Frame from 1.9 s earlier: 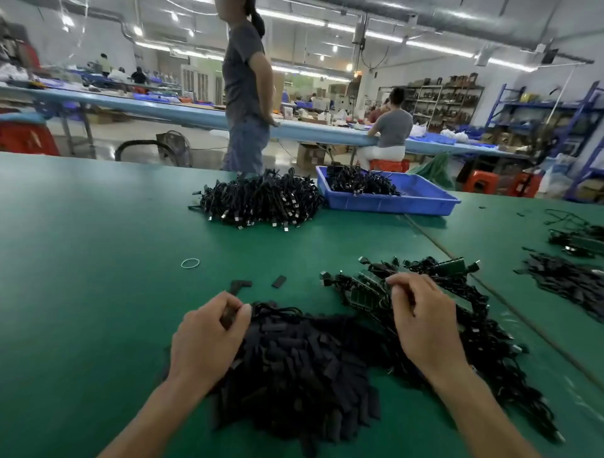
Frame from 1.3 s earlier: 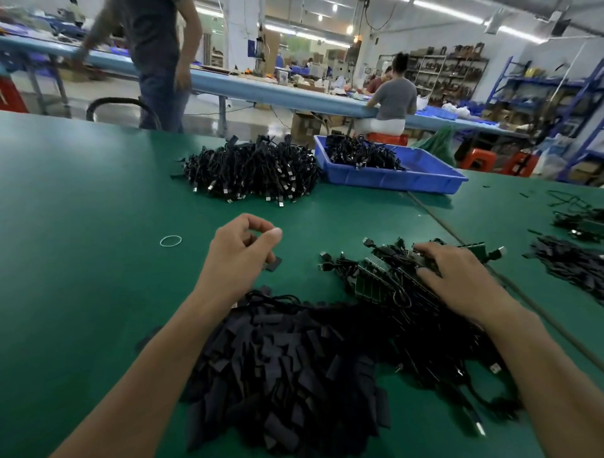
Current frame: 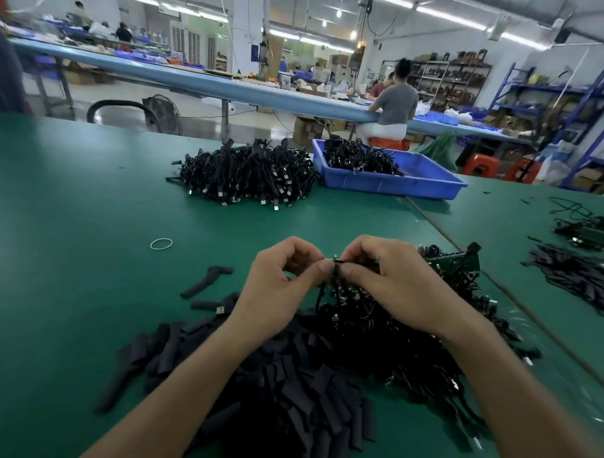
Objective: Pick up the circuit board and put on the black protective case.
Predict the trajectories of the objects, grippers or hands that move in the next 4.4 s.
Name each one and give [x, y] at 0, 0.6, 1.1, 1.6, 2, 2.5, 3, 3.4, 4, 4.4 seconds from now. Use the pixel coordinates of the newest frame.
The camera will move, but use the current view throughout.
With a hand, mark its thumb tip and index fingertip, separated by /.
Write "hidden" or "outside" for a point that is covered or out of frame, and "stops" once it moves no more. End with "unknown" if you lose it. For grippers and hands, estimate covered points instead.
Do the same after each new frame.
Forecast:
green circuit board strip with black cables: [354, 293] [354, 301] [428, 207] [356, 268] [385, 271] stops
black USB cable with circuit board: [326, 280] [321, 285] [226, 253] [226, 237] [224, 279] [228, 302] [230, 297] [238, 305] [243, 309] [241, 313]
black protective sleeve: hidden hidden hidden hidden hidden hidden [281, 300] [282, 306] [280, 308] [273, 312]
left hand: [333, 263]/[324, 263] [334, 278]/[326, 283] [211, 181]/[214, 184] [224, 233]/[241, 213] [235, 277]/[243, 272] [235, 296]/[239, 296] [232, 296]/[242, 274] [238, 306]/[246, 295] [241, 308]/[250, 302] [241, 306]/[250, 303]
right hand: [336, 265]/[340, 270] [331, 273]/[328, 279] [445, 157]/[446, 159] [367, 250]/[359, 255] [299, 295]/[299, 264] [251, 319]/[255, 317] [279, 301]/[269, 290] [273, 309]/[273, 297] [268, 312]/[269, 296] [263, 317]/[263, 303]

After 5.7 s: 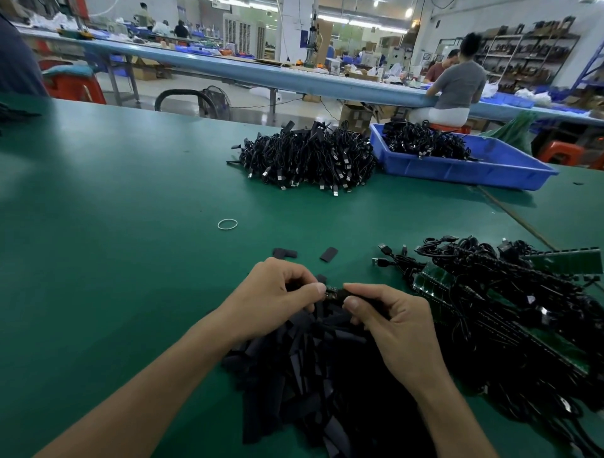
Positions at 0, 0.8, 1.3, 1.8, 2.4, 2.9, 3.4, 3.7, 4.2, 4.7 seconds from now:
green circuit board strip with black cables: [477, 263] [477, 263] [477, 263] [477, 263] [477, 263] [477, 263] [450, 253] [427, 262] [417, 270] [422, 277]
black USB cable with circuit board: [324, 295] [321, 296] [320, 288] [322, 293] [326, 297] [303, 261] [257, 220] [251, 227] stops
black protective sleeve: [353, 297] [347, 295] [346, 276] [342, 275] [347, 280] [357, 233] [258, 205] stops
left hand: [321, 286]/[317, 301] [326, 291]/[324, 305] [325, 282]/[325, 296] [326, 291]/[328, 303] [331, 295]/[334, 309] [301, 267]/[303, 262] [252, 233]/[251, 223] [372, 247]/[367, 238] [405, 266]/[398, 270] [408, 263]/[410, 268]
right hand: [344, 300]/[342, 289] [339, 297]/[343, 275] [350, 285]/[363, 267] [338, 288]/[356, 259] [343, 283]/[357, 261] [366, 265]/[381, 240] [467, 259]/[452, 240] [422, 257]/[433, 250] [409, 271]/[414, 258] [414, 271]/[414, 259]

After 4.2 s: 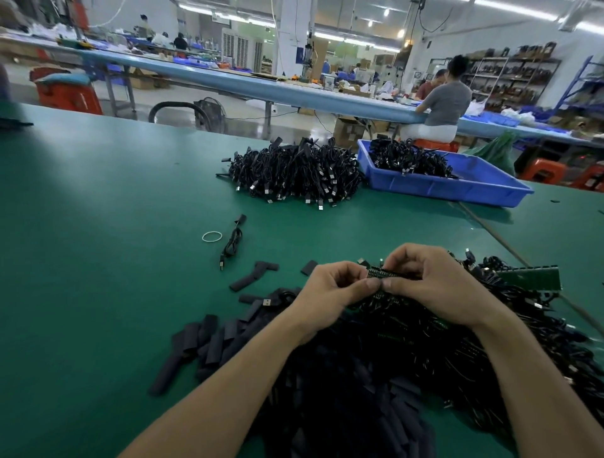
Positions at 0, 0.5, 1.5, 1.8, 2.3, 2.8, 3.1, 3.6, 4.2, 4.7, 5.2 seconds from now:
green circuit board strip with black cables: [389, 285] [391, 292] [442, 268] stops
black USB cable with circuit board: [368, 279] [374, 282] [272, 239] [280, 279] [285, 294] [287, 297] [288, 296] [297, 303] [297, 302] [299, 301] [301, 300]
left hand: [376, 281]/[369, 285] [379, 278]/[379, 283] [269, 234]/[281, 213] [284, 279]/[289, 277] [292, 292]/[295, 286] [290, 298]/[295, 294] [291, 298]/[295, 294] [303, 300]/[309, 286] [301, 300]/[305, 296] [302, 297]/[307, 287] [303, 296]/[308, 298]
right hand: [379, 286]/[384, 274] [383, 287]/[383, 274] [412, 254]/[406, 221] [306, 327]/[305, 319] [311, 340]/[308, 333] [312, 328]/[305, 331] [330, 305]/[326, 317] [331, 303]/[327, 322] [323, 313]/[324, 299] [327, 308]/[331, 297] [325, 308]/[331, 296]

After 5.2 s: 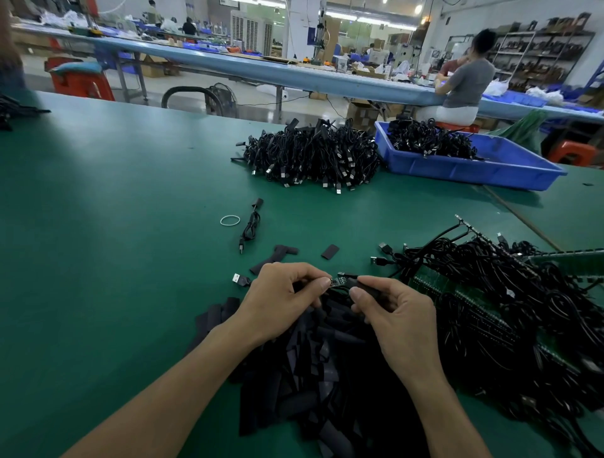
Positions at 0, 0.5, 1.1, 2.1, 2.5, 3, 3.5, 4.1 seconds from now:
black USB cable with circuit board: [326, 282] [327, 286] [326, 288] [328, 284] [328, 280] [330, 280] [331, 293] [329, 292]
left hand: [327, 279]/[332, 281] [324, 281]/[331, 283] [324, 283]/[329, 281] [324, 279]/[328, 282] [325, 277]/[329, 280] [329, 277]/[333, 282] [333, 295]/[335, 290] [326, 286]/[322, 300]
right hand: [350, 291]/[357, 279] [350, 296]/[352, 281] [348, 304]/[350, 286] [346, 302]/[353, 282] [346, 295]/[357, 275] [346, 291]/[357, 277] [339, 308]/[341, 288] [346, 301]/[348, 288]

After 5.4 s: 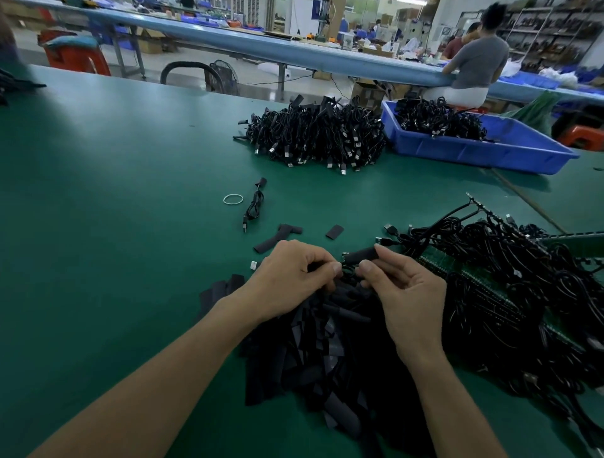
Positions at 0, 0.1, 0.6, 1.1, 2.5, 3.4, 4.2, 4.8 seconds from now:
green circuit board strip with black cables: [488, 230] [488, 230] [488, 230] [488, 230] [467, 222] [438, 251] [503, 212] [494, 236]
black USB cable with circuit board: [335, 265] [335, 265] [334, 274] [333, 276] hidden [267, 209] stops
black protective sleeve: [361, 256] [358, 258] [353, 260] [353, 264] hidden [255, 179] stops
black USB cable with circuit board: hidden hidden hidden hidden hidden [423, 241] [349, 223] [327, 233]
left hand: [336, 262]/[338, 277] [335, 262]/[338, 277] [335, 272]/[337, 287] [335, 272]/[339, 286] [274, 197]/[272, 181] [430, 239]/[422, 240] [354, 141]/[360, 150] [333, 235]/[340, 229]
right hand: [361, 264]/[373, 244] [357, 266]/[370, 246] [347, 273]/[363, 243] [341, 273]/[363, 239] [475, 228]/[464, 189] [424, 242]/[433, 234] [512, 180]/[526, 175] [360, 290]/[356, 283]

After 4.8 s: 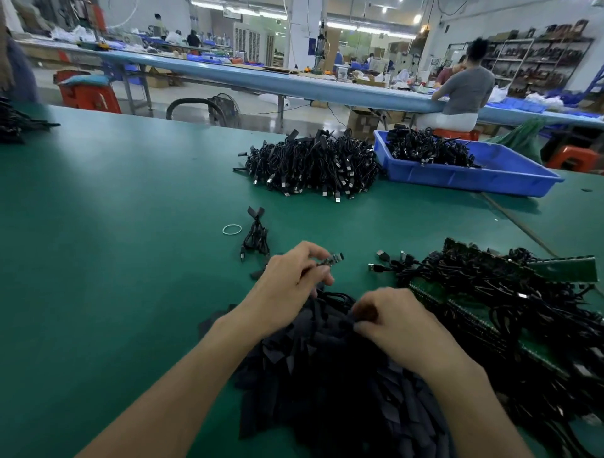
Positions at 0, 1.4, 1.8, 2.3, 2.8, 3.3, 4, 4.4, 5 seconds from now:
black USB cable with circuit board: [319, 263] [325, 282] [329, 277] [333, 285] [335, 285] [339, 284] [339, 285] [335, 295] [338, 295]
black protective sleeve: hidden hidden [359, 308] [371, 297] [373, 296] [374, 292] [371, 291] [362, 299] [362, 300]
left hand: [324, 265]/[331, 259] [325, 289]/[330, 277] [328, 282]/[335, 275] [327, 284]/[332, 280] [328, 284]/[335, 284] [331, 284]/[337, 285] [331, 283]/[338, 284] [330, 290]/[339, 290] [338, 289]/[330, 305]
right hand: [352, 318]/[349, 311] [344, 336]/[345, 331] [338, 312]/[340, 311] [357, 296]/[360, 282] [362, 292]/[362, 285] [363, 291]/[365, 279] [362, 293]/[364, 277] [351, 302]/[352, 286] [353, 298]/[351, 288]

